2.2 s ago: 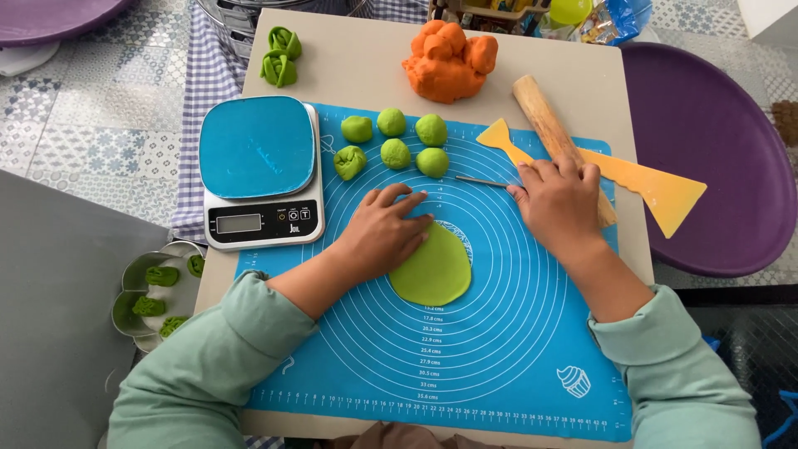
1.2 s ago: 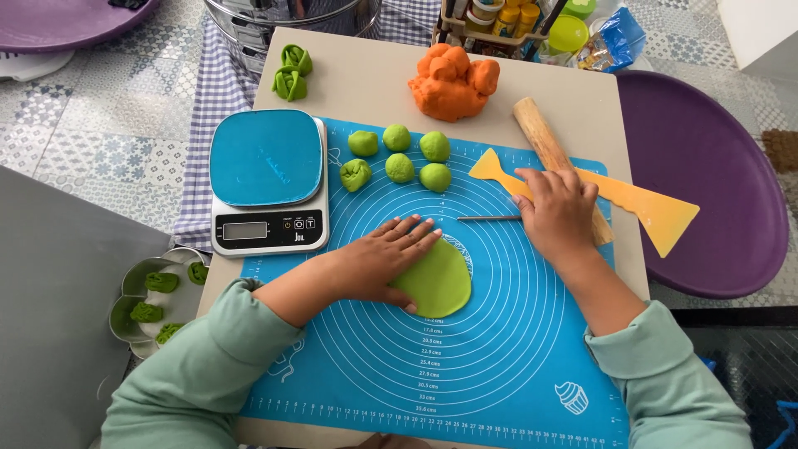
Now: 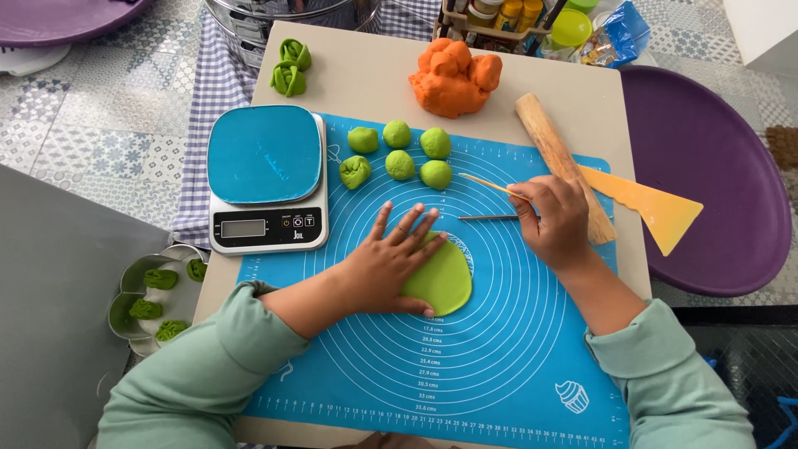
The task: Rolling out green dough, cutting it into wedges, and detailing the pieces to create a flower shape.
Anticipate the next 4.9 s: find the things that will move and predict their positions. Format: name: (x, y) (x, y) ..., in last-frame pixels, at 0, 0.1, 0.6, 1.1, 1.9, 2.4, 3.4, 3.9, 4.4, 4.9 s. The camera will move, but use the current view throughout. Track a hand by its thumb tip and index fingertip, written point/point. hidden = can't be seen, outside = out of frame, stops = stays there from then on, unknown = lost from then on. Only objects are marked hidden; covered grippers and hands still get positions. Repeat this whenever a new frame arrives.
left hand: (436, 319)/(448, 237) (443, 326)/(457, 248) (444, 327)/(463, 255) (446, 318)/(464, 255) (436, 316)/(452, 235) stops

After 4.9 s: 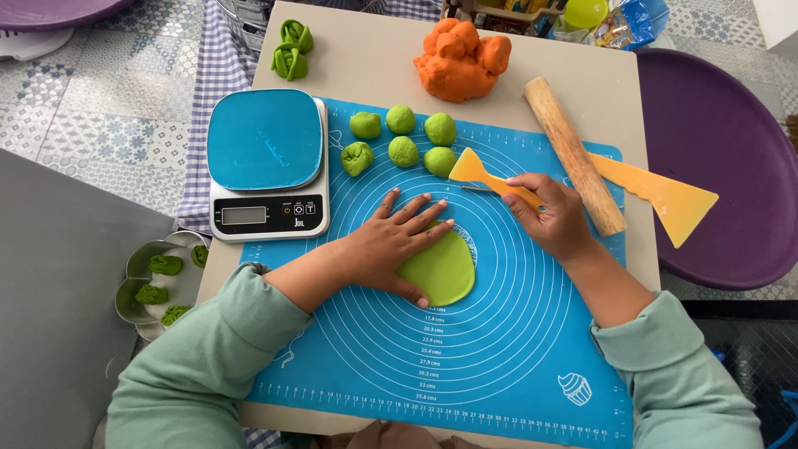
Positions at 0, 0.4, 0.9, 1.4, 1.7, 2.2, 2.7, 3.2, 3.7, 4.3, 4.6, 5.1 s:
small yellow plastic scraper: (496, 185) (496, 183) (507, 188) (514, 225) (527, 239) (476, 288) (469, 289) (456, 287) (466, 317) (483, 304) (482, 303) (483, 295)
left hand: (430, 309)/(453, 224) (430, 309)/(454, 224) (430, 307)/(453, 224) (438, 288)/(450, 215) (425, 246)/(434, 204) (419, 222)/(433, 218) (411, 207)/(420, 199) stops
right hand: (508, 195)/(511, 180) (507, 197)/(511, 181) (515, 192)/(541, 160) (508, 223)/(508, 209) (525, 238)/(528, 210) (475, 307)/(479, 259) (451, 292)/(460, 267) (437, 290)/(443, 282) (446, 317)/(452, 311) (464, 304)/(472, 294) (467, 304)/(474, 292) (465, 307)/(483, 283)

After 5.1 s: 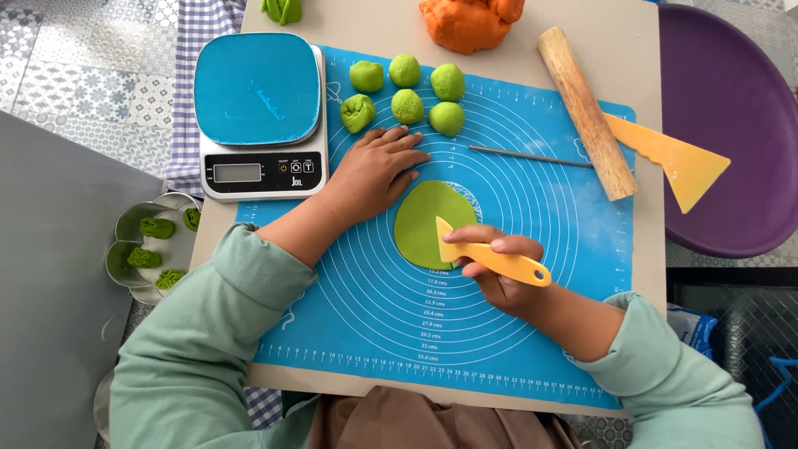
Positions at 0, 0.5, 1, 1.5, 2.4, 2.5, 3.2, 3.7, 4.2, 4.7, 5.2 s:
small yellow plastic scraper: (491, 256) (488, 258) (486, 256) (488, 248) (479, 237) (479, 237) (465, 246) (476, 258) (482, 254) (490, 201) (495, 178)
right hand: (471, 269)/(492, 244) (468, 275)/(476, 245) (469, 278)/(470, 241) (471, 273)/(470, 234) (463, 254)/(464, 222) (462, 255)/(463, 222) (449, 264)/(452, 231) (462, 281)/(458, 239) (471, 274)/(461, 235) (486, 206)/(484, 196) (485, 192)/(499, 180)

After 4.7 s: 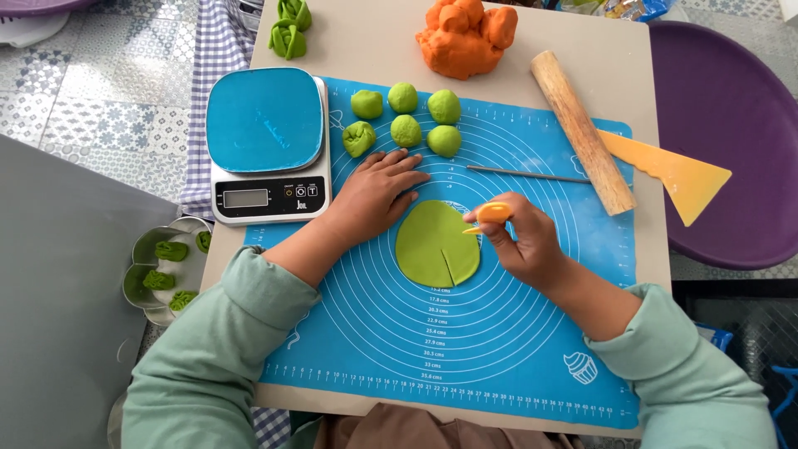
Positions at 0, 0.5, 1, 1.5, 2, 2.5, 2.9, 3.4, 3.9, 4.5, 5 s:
small yellow plastic scraper: (487, 218) (493, 196) (483, 221) (477, 228) (477, 238) (509, 233) (516, 180) (483, 182) (479, 195) (467, 198) (461, 207)
right hand: (484, 224)/(482, 214) (483, 210)/(497, 198) (470, 232)/(478, 225) (465, 237)/(475, 232) (462, 239)/(465, 237) (492, 237)/(494, 237) (486, 196)/(487, 197) (460, 197)/(473, 174) (455, 199)/(467, 183) (449, 208)/(453, 188) (445, 223)/(448, 199)

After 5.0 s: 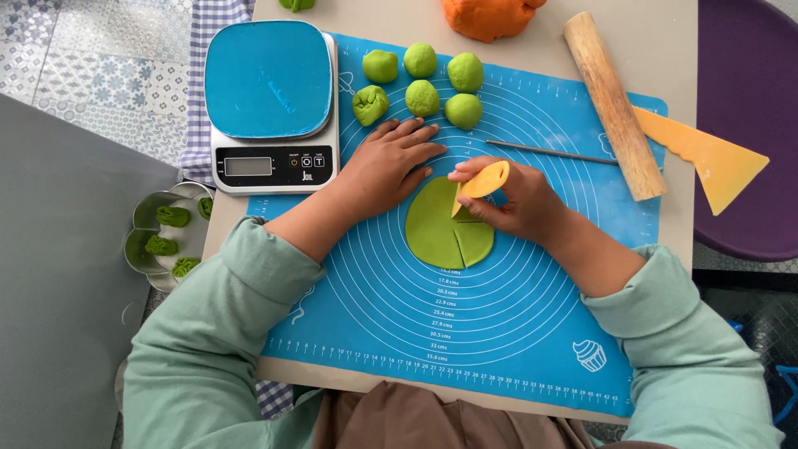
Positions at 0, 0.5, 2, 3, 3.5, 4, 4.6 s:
small yellow plastic scraper: (479, 186) (481, 181) (503, 137) (479, 210) (443, 136) (439, 130) (434, 127)
left hand: (429, 168)/(443, 151) (428, 167)/(442, 151) (429, 164)/(444, 147) (461, 202)/(463, 186) (443, 167)/(437, 147) (440, 160)/(438, 146) (438, 159)/(439, 146)
right hand: (460, 202)/(465, 177) (462, 199)/(465, 171) (479, 147)/(491, 118) (461, 214)/(484, 196) (480, 184)/(499, 152) (478, 182)/(492, 154) (476, 183)/(489, 155)

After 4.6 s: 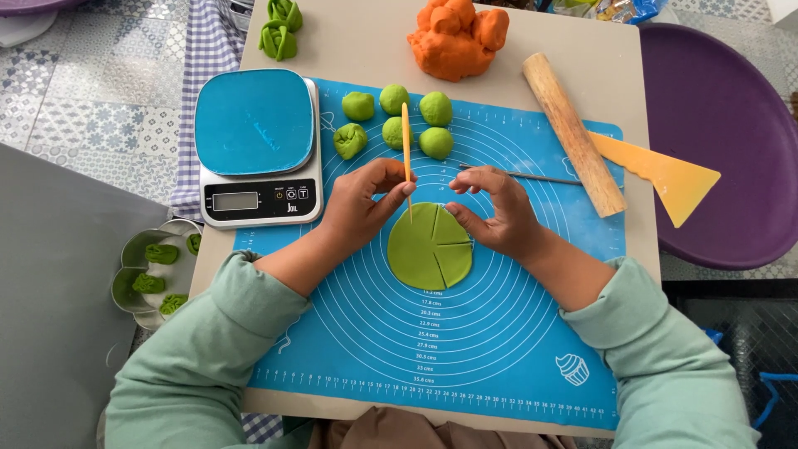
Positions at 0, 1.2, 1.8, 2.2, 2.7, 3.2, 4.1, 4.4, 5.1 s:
small yellow plastic scraper: (407, 157) (391, 151) (395, 150) (415, 167) (399, 149) (407, 164) (415, 210) (419, 215) (394, 198)
left hand: (412, 186)/(412, 174) (402, 174)/(402, 154) (407, 179)/(406, 156) (417, 192)/(415, 167) (400, 175)/(395, 151) (409, 186)/(402, 165) (419, 230)/(413, 208) (420, 232)/(415, 211) (401, 214)/(393, 191)
right hand: (449, 207)/(459, 180) (451, 202)/(453, 179) (448, 199)/(446, 182) (449, 199)/(446, 182) (446, 196)/(445, 179) (456, 179)/(454, 170) stops

